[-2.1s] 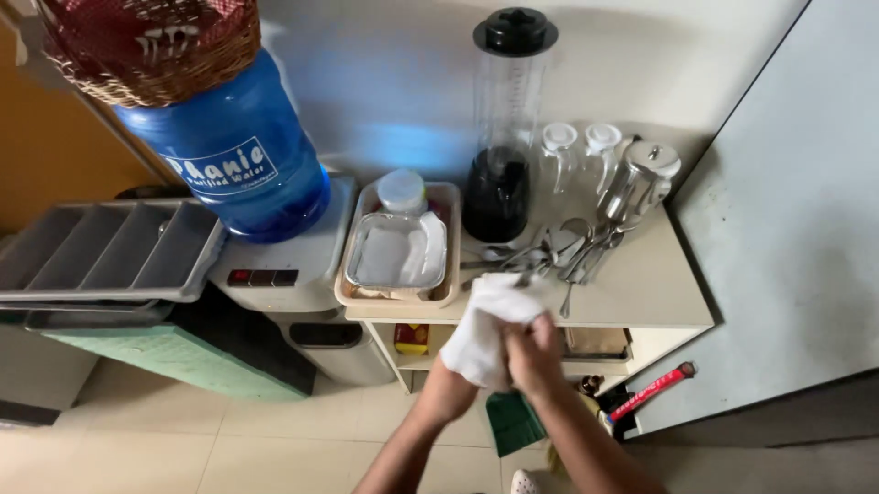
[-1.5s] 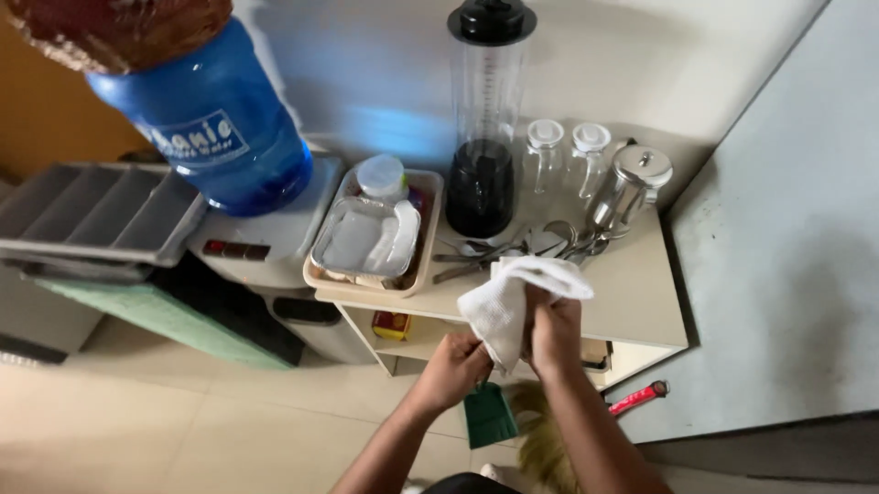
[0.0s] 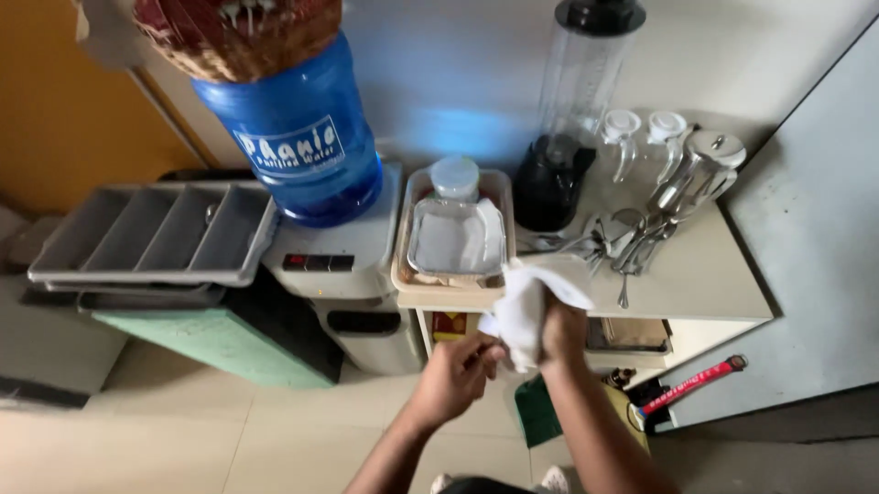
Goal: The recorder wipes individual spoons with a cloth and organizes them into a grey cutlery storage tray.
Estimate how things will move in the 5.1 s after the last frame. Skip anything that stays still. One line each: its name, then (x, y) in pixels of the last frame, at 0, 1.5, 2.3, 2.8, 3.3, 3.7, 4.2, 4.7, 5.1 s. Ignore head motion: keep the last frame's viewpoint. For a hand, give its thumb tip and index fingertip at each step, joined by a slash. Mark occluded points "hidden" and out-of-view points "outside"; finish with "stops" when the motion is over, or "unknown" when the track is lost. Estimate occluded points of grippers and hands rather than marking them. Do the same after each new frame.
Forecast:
white cloth: (525, 310) (582, 363) (670, 393) (667, 408) (561, 327) (413, 306) (290, 306) (263, 235) (249, 226)
steel table knife: hidden (626, 318) (735, 340) (650, 325) (569, 386) (396, 354) (320, 312) (257, 278) (234, 251)
left hand: (499, 353)/(501, 360) (555, 393)/(561, 412) (676, 374)/(692, 363) (683, 349)/(690, 355) (554, 360)/(556, 370) (396, 367)/(405, 383) (283, 353)/(294, 375) (259, 288)/(280, 302) (239, 266)/(257, 286)
right hand: (528, 278)/(512, 277) (643, 323)/(618, 316) (708, 365)/(688, 357) (656, 382)/(638, 350) (575, 322)/(557, 317) (419, 289)/(407, 287) (287, 294)/(278, 292) (257, 224)/(249, 223) (240, 224)/(238, 222)

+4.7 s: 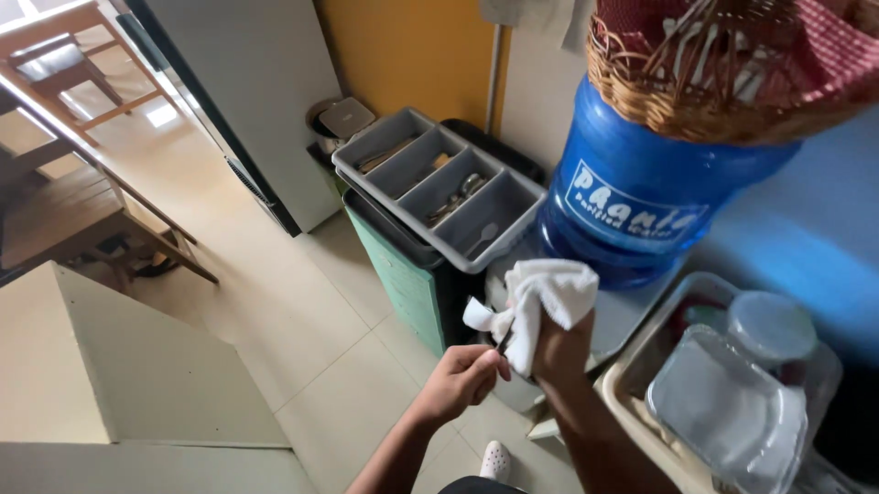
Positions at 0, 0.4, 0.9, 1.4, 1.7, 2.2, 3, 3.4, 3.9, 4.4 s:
white cloth: (538, 305) (530, 282) (476, 292) (416, 248) (408, 257) (454, 208) (421, 189) (420, 211) (448, 289) outside
steel table knife: (501, 343) (496, 295) (514, 246) (413, 199) (410, 179) (410, 144) (404, 149) hidden hidden hidden
left hand: (494, 350)/(503, 379) (491, 311)/(492, 342) (434, 257)/(446, 264) (403, 214)/(415, 216) (396, 176)/(408, 183) (401, 154)/(412, 158) (384, 162)/(399, 152) (384, 176)/(397, 152) (389, 239)/(422, 219) (397, 436)/(462, 438)
right hand: (542, 291)/(532, 281) (523, 275)/(522, 269) (468, 298)/(467, 284) (399, 243)/(404, 234) (400, 250)/(402, 241) (450, 204)/(451, 197) (420, 188)/(428, 182) (421, 213)/(430, 208) (447, 288)/(468, 286) outside

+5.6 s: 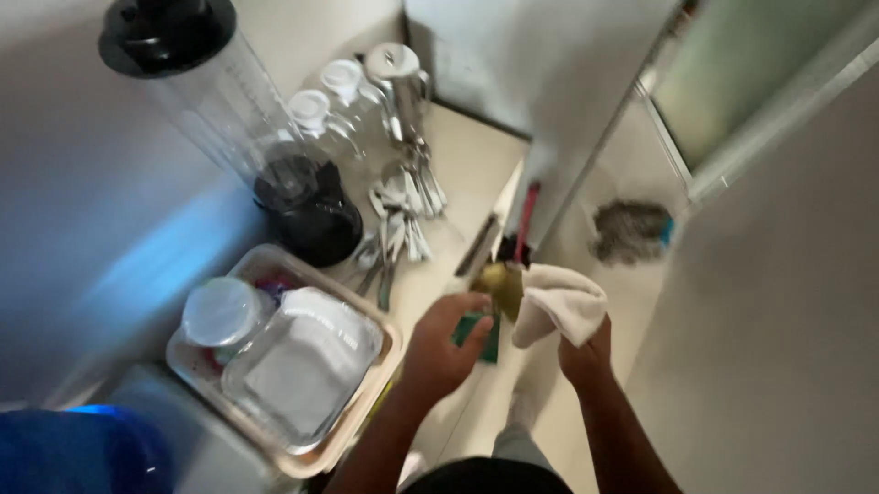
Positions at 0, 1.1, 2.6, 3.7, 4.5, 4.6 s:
white cloth: (559, 305) (446, 176) (478, 101) (496, 222) (548, 340) (554, 322)
left hand: (485, 322)/(482, 301) (423, 185)/(415, 174) (457, 115)/(447, 110) (500, 234)/(501, 229) (568, 367)/(558, 359) (563, 359)/(558, 358)
right hand: (559, 306)/(553, 290) (449, 177)/(437, 170) (477, 99)/(452, 106) (485, 202)/(468, 205) (539, 326)/(510, 312) (536, 317)/(523, 312)

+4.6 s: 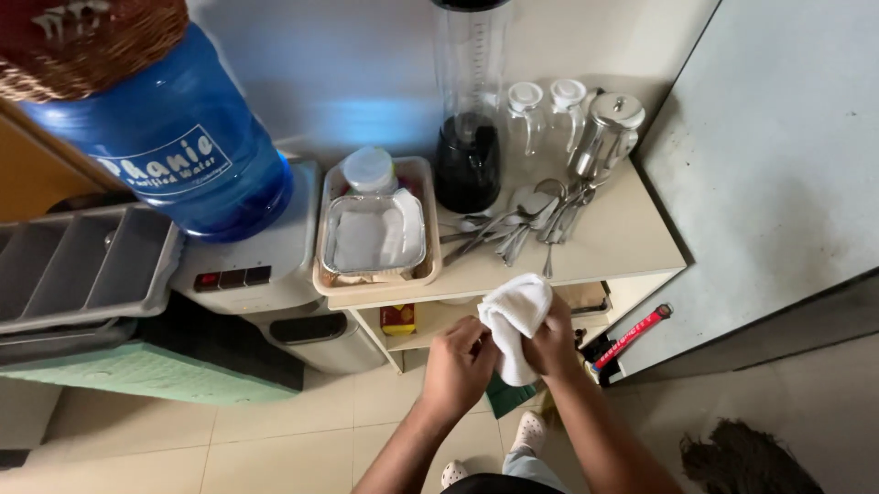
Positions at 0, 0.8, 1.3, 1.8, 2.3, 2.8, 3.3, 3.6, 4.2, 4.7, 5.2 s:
white cloth: (515, 321) (572, 252) (576, 231) (559, 225) (462, 256) (329, 305) (254, 355) (258, 333) (238, 258) (182, 259) (58, 260)
steel spoon: hidden hidden hidden hidden hidden hidden (245, 318) (220, 299) (193, 228) (108, 218) (56, 235)
left hand: (492, 338)/(492, 336) (561, 261)/(570, 260) (571, 236)/(578, 238) (554, 236)/(563, 231) (463, 268)/(468, 253) (320, 328)/(327, 331) (233, 345)/(221, 345) (200, 320)/(213, 305) (169, 229)/(178, 216) (103, 223)/(114, 223) (8, 273)/(22, 259)
right hand: (508, 305)/(505, 296) (560, 245)/(564, 233) (567, 221)/(561, 216) (547, 219)/(545, 201) (464, 248)/(452, 240) (316, 308)/(306, 298) (240, 350)/(238, 340) (243, 323)/(241, 313) (230, 256)/(219, 240) (172, 255)/(154, 245) (50, 260)/(43, 236)

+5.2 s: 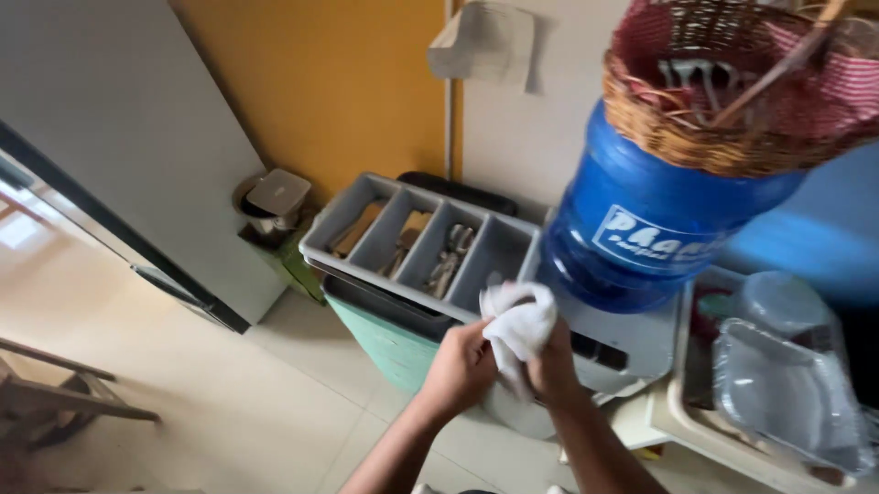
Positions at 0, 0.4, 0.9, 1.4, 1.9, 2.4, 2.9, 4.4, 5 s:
white cloth: (518, 329) (432, 331) (483, 275) (490, 273) (492, 293) (530, 328) outside outside outside
steel spoon: (523, 299) (472, 286) (417, 272) (451, 242) (456, 258) hidden hidden hidden hidden
left hand: (499, 340)/(513, 329) (421, 327)/(431, 324) (416, 284)/(426, 284) (447, 262)/(450, 238) (452, 287)/(453, 249) (491, 300)/(510, 276) outside/(706, 472) outside outside
right hand: (511, 324)/(513, 296) (434, 319)/(430, 299) (494, 265)/(491, 253) (499, 268)/(494, 257) (502, 289)/(503, 279) (542, 331)/(547, 316) outside outside outside

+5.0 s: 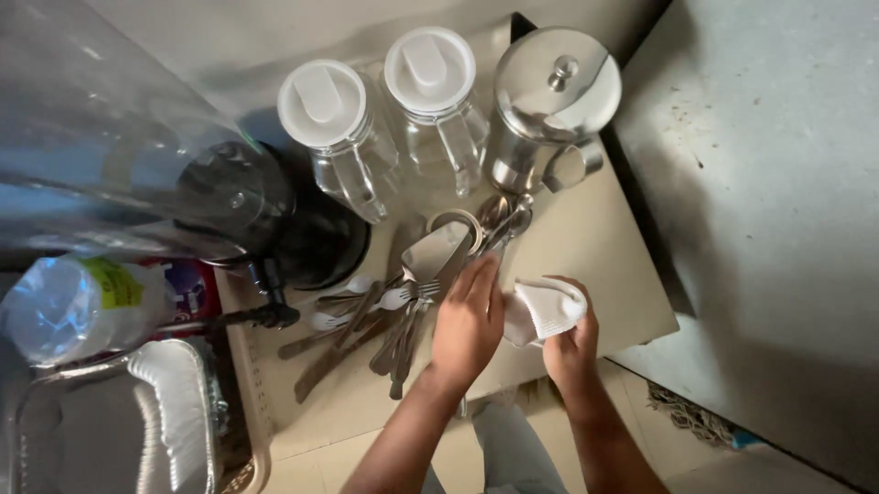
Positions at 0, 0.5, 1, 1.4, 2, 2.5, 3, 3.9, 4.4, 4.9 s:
white cloth: (544, 310) (541, 297) (561, 296) (599, 314) (493, 429) outside outside outside outside outside
small steel teaspoon: hidden hidden (515, 249) (545, 294) hidden hidden hidden hidden hidden outside
left hand: (495, 286)/(492, 259) (490, 281)/(492, 253) (480, 263)/(478, 254) (520, 321)/(521, 315) outside outside outside outside outside outside
right hand: (548, 302)/(546, 283) (551, 294)/(543, 273) (577, 291)/(572, 273) (595, 316)/(609, 267) (494, 409)/(484, 386) outside outside outside outside outside

